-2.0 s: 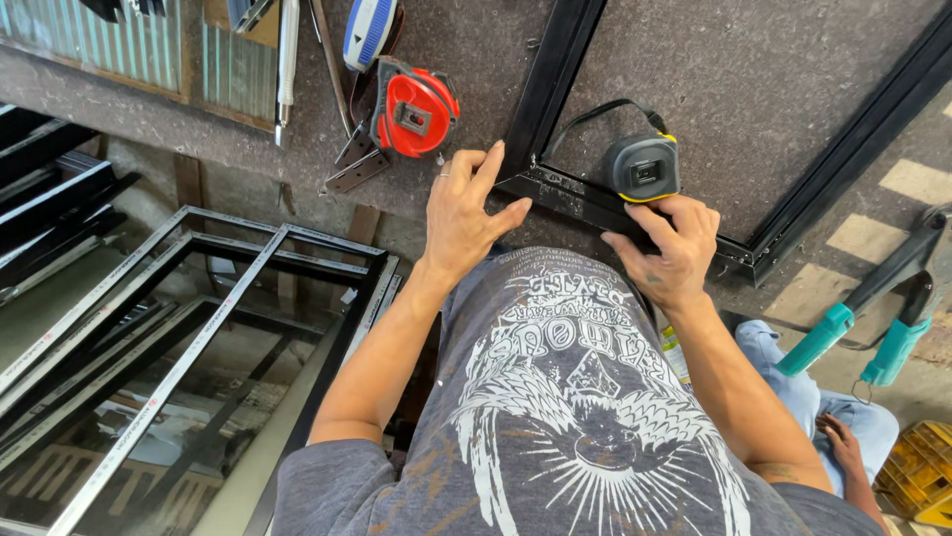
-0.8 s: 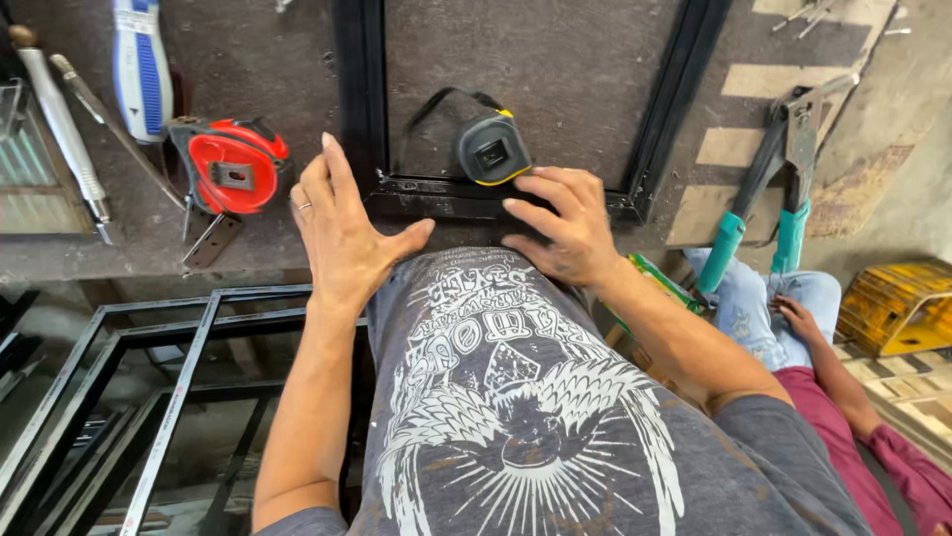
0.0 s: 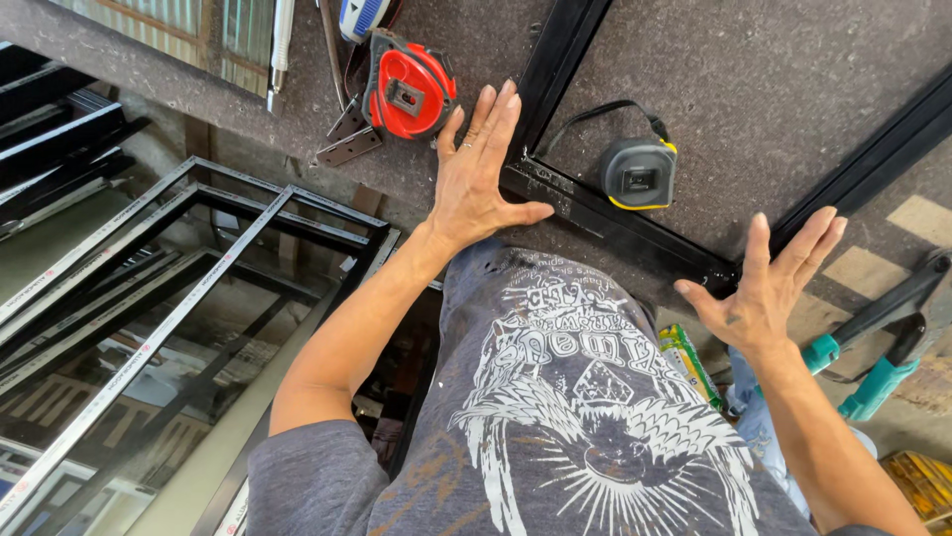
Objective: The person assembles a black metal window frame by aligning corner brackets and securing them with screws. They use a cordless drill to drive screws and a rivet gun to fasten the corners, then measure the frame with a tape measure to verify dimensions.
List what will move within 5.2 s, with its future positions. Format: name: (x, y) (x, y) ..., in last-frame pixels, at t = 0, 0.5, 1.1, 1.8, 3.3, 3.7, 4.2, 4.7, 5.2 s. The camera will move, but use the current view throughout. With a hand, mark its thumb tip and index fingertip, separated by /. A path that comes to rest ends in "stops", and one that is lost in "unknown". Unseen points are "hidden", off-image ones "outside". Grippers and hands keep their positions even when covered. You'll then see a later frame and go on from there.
left hand: (553, 214)/(511, 100) (536, 213)/(518, 102) (542, 220)/(510, 100) (548, 218)/(518, 74) (538, 191)/(523, 27) (540, 188)/(528, 22) (548, 204)/(519, 28) (522, 181)/(497, 18) (515, 191)/(484, 40)
right hand: (675, 283)/(758, 223) (677, 287)/(772, 226) (674, 289)/(762, 224) (668, 292)/(759, 229) outside outside outside (923, 116)/outside (723, 226)/(815, 189)

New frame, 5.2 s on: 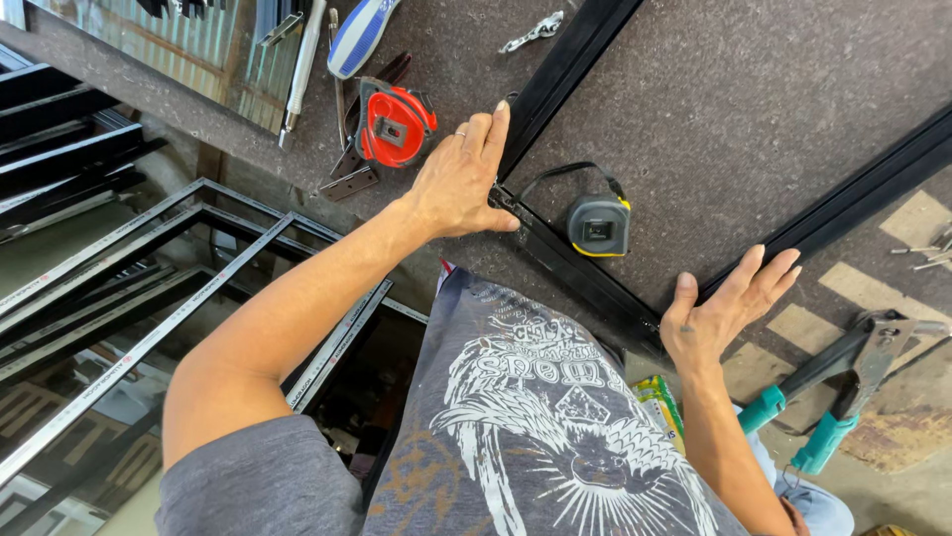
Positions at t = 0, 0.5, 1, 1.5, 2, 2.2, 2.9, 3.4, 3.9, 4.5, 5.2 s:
gray and yellow tape measure: (598, 226) (598, 226) (598, 226) (598, 226) (598, 226) (598, 226) (598, 226) (598, 226) (598, 226) (598, 226) (574, 250)
left hand: (512, 230)/(496, 106) (503, 238)/(487, 99) (516, 239)/(496, 110) (510, 221)/(489, 117) (522, 226)/(481, 126) (523, 222)/(483, 125) (517, 214)/(479, 120) (485, 228)/(471, 227) (489, 237)/(492, 216) (497, 232)/(498, 208) (543, 238)/(564, 220)
right hand: (689, 274)/(762, 248) (673, 266)/(744, 233) (677, 266)/(739, 231) (678, 265)/(740, 233) (682, 264)/(744, 234) (685, 260)/(748, 228) (683, 253)/(745, 226) (688, 257)/(737, 230) (688, 254)/(740, 223) (552, 238)/(612, 173) (550, 273)/(611, 251)

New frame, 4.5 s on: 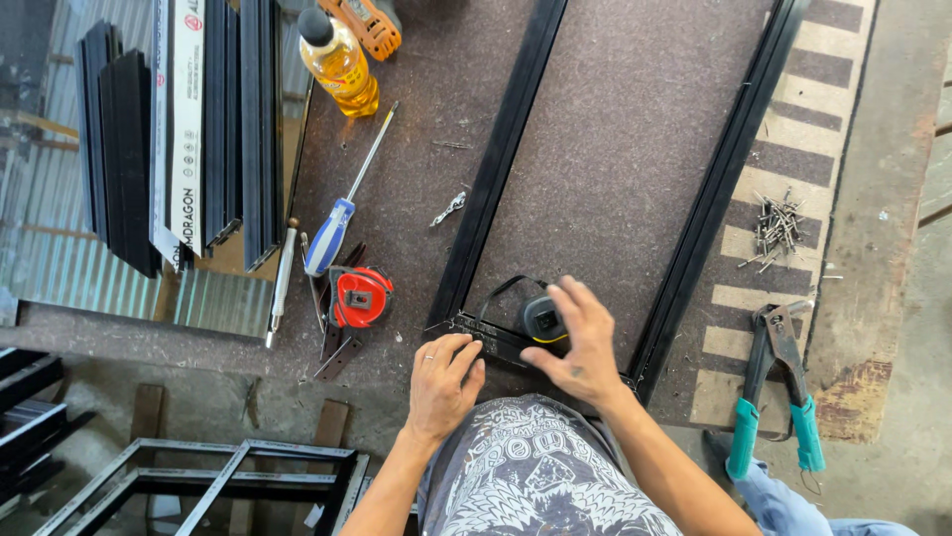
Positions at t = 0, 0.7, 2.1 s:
gray and yellow tape measure: (544, 319) (547, 360) (515, 376)
left hand: (479, 362)/(475, 342) (519, 356)/(529, 337) (546, 393)/(519, 325)
right hand: (526, 354)/(554, 291) (537, 382)/(577, 349) (522, 356)/(523, 332)

